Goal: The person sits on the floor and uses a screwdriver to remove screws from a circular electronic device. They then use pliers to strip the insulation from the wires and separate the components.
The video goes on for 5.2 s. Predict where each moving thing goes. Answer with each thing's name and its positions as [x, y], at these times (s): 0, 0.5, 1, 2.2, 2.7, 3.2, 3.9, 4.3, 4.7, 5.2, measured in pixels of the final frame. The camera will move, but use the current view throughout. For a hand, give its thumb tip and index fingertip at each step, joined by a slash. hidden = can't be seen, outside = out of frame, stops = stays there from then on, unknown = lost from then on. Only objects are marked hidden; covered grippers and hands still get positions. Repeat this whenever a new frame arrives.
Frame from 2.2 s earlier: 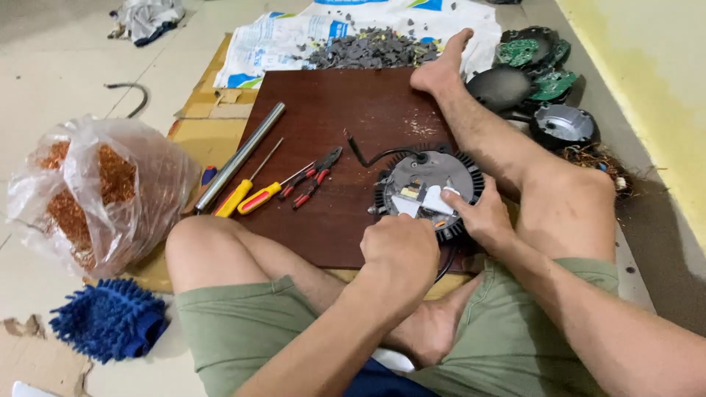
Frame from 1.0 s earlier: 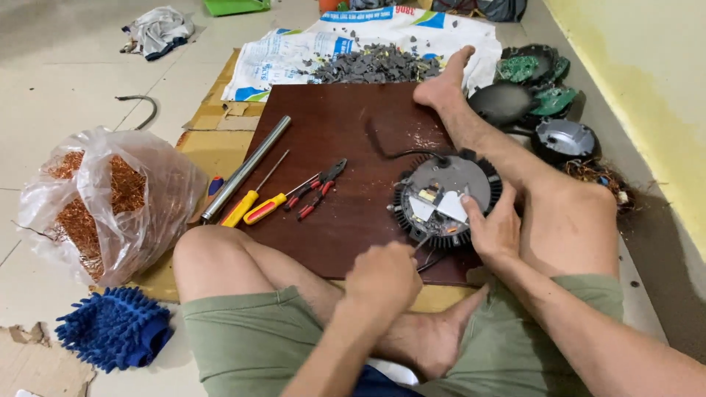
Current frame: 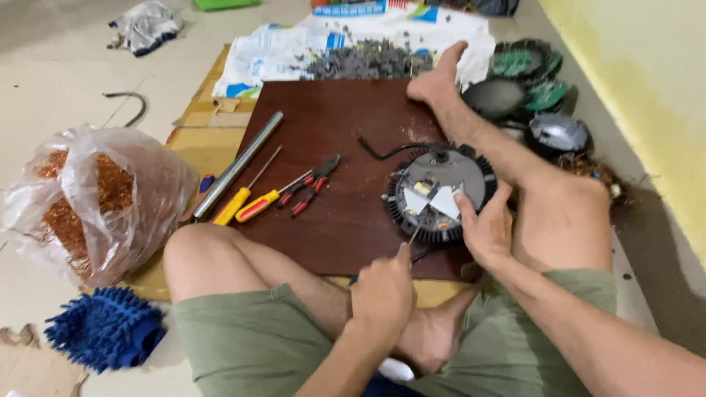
round black finned electronic device: [442, 194] [436, 197] stops
blue-handled screwdriver: [406, 249] [392, 250] [408, 257] [394, 246] [395, 244] [395, 246] [402, 252] [378, 234] [398, 250] [379, 230]
left hand: [393, 277]/[404, 252] [384, 264]/[392, 249] [404, 281]/[403, 260] [392, 268]/[392, 252] [385, 261]/[390, 260] [393, 262]/[397, 252] [403, 271]/[401, 256] [375, 239]/[380, 232] [398, 263]/[401, 256] [374, 232]/[376, 224]
right hand: [463, 194]/[502, 174] [457, 193]/[494, 175] [453, 194]/[486, 177] [459, 184]/[499, 185] [451, 190]/[487, 184] [451, 188]/[487, 179] [453, 183]/[488, 174] stops

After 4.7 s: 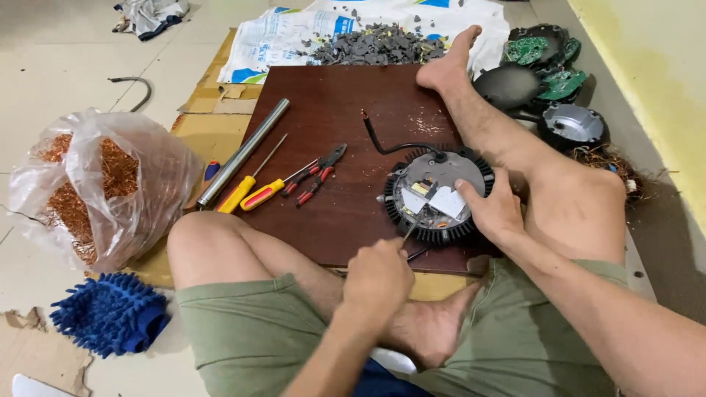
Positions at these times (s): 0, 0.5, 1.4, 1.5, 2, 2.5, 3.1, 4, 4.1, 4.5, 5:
blue-handled screwdriver: [402, 241] [382, 221] [381, 223] [377, 222] [390, 248] [400, 235] [422, 245] [385, 242] [386, 244] [403, 246] [425, 248]
left hand: [401, 255]/[405, 248] [377, 223]/[380, 215] [379, 229]/[387, 232] [372, 227]/[380, 223] [390, 253]/[399, 243] [394, 239]/[406, 238] [416, 265]/[414, 271] [377, 245]/[386, 248] [381, 253]/[389, 252] [401, 254]/[399, 255] [438, 280]/[431, 272]
right hand: [460, 177]/[496, 164] [457, 174]/[493, 161] [455, 177]/[489, 163] [453, 174]/[488, 160] [458, 181]/[489, 174] [448, 166]/[468, 166] [465, 171]/[486, 172] [462, 178]/[484, 172] [461, 178]/[484, 173] [464, 176]/[487, 175] [473, 180]/[497, 180]

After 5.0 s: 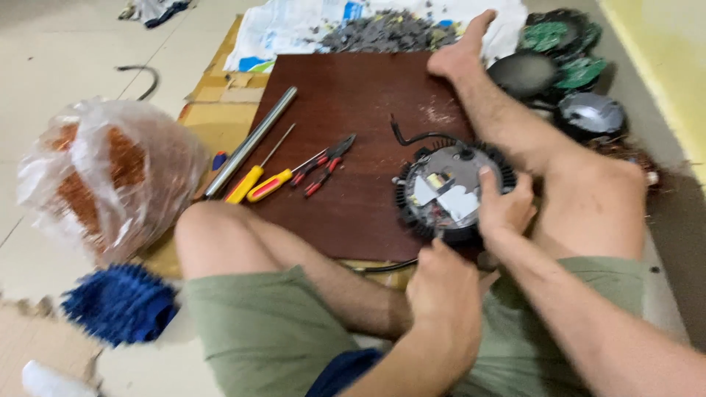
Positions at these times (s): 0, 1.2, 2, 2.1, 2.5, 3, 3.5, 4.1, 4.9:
round black finned electronic device: [453, 191] [453, 170] [453, 170] [453, 170] [453, 170] [450, 172] [448, 183] [453, 175] [450, 181]
blue-handled screwdriver: [438, 240] [288, 208] [342, 209] [350, 217] [373, 227] [392, 222] [403, 228] [413, 231] [426, 233]
left hand: [451, 273]/[444, 264] [286, 196]/[300, 210] [339, 218]/[339, 213] [350, 230]/[349, 223] [374, 238]/[373, 225] [385, 229]/[396, 220] [389, 234]/[396, 237] [432, 232]/[433, 234] [423, 263]/[417, 254]
right hand: [488, 171]/[513, 171] [333, 224]/[321, 211] [620, 116]/[622, 111] [661, 115]/[665, 110] [532, 151]/[539, 129] [455, 163]/[485, 179] [468, 182]/[492, 189] [460, 174]/[486, 183] [468, 134]/[493, 154]

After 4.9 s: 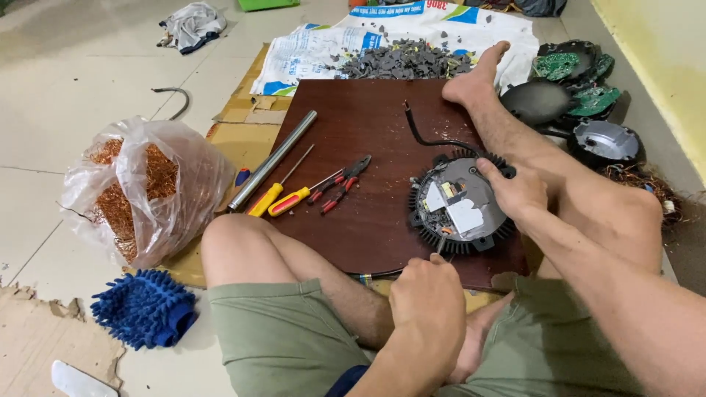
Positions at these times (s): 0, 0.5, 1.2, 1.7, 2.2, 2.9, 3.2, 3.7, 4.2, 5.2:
round black finned electronic device: [462, 203] [467, 205] [476, 207] [479, 206] [476, 196] [476, 192] [475, 190] [479, 194] [469, 223] [469, 210]
blue-handled screwdriver: [438, 253] [433, 258] [440, 259] [425, 240] [411, 238] [415, 247] [418, 246] [420, 237] [428, 254] [411, 255]
left hand: [435, 282]/[429, 273] [424, 290]/[424, 260] [441, 290]/[434, 270] [416, 251]/[420, 246] [404, 250]/[415, 237] [407, 267]/[413, 245] [412, 267]/[416, 244] [415, 249]/[420, 238] [412, 243]/[399, 253] [409, 251]/[394, 267]
right hand: [480, 158]/[504, 177] [492, 161]/[520, 176] [505, 166]/[536, 186] [499, 179]/[542, 183] [496, 172]/[533, 177] [495, 166]/[525, 171] [495, 164]/[523, 167] [499, 165]/[536, 170] [500, 179]/[521, 190] [517, 167]/[524, 183]

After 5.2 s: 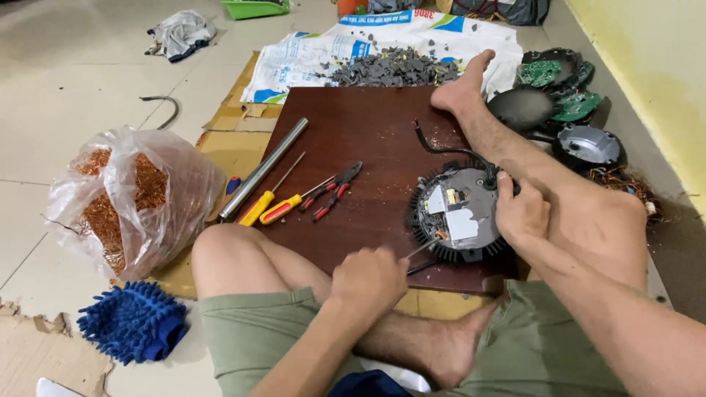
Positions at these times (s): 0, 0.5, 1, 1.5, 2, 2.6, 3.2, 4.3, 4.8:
round black finned electronic device: [461, 213] [462, 217] [463, 218] [462, 214] [461, 217] [459, 218] [458, 219] [456, 226] [457, 226]
blue-handled screwdriver: [405, 258] [413, 245] [425, 257] [437, 268] [420, 257] [428, 262] [437, 268] [401, 251] [410, 252]
left hand: [402, 254]/[388, 270] [410, 246]/[409, 246] [441, 264]/[438, 265] [502, 300]/[425, 274] [413, 262]/[414, 258] [450, 281]/[441, 281] [508, 302]/[430, 284] [389, 250]/[398, 251] [400, 250]/[399, 256]
right hand: [506, 170]/[514, 185] [497, 171]/[515, 181] [503, 174]/[519, 181] [508, 176]/[516, 187] [506, 179]/[520, 188] [505, 180]/[514, 189] [507, 182]/[513, 191] [486, 176]/[495, 187] [484, 176]/[495, 183]

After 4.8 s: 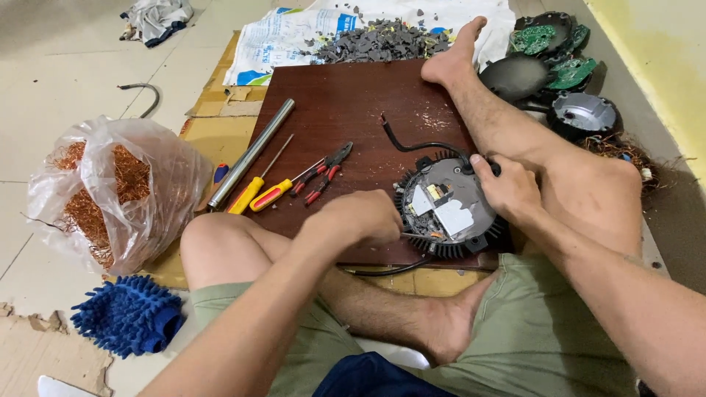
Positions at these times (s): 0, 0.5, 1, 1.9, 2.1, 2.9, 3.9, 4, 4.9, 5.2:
round black finned electronic device: [450, 205] [450, 203] [456, 200] [458, 192] [457, 192] [444, 174] [429, 148] stops
blue-handled screwdriver: [403, 234] [422, 262] [426, 266] [426, 252] [415, 225] [376, 238] [375, 264] [380, 265] [393, 266] [395, 263]
small copper coil component: [435, 234] [437, 230] [438, 223] [431, 200] [430, 197] [391, 185] [395, 208] [401, 210] [420, 213] [425, 207]
left hand: [393, 233]/[392, 239] [411, 309]/[416, 274] [455, 307]/[416, 265] [427, 242]/[428, 256] [415, 233]/[415, 220] [375, 228]/[382, 252] [375, 253]/[376, 280] [380, 257]/[380, 283] [392, 264]/[389, 293] [393, 266]/[387, 298]
right hand: [476, 152]/[488, 159] [481, 151]/[490, 169] [486, 150]/[492, 173] [503, 156]/[511, 164] [499, 154]/[514, 168] [500, 156]/[516, 170] [451, 218]/[445, 218] [452, 210]/[448, 218] [467, 203]/[454, 221] [461, 202]/[460, 208]

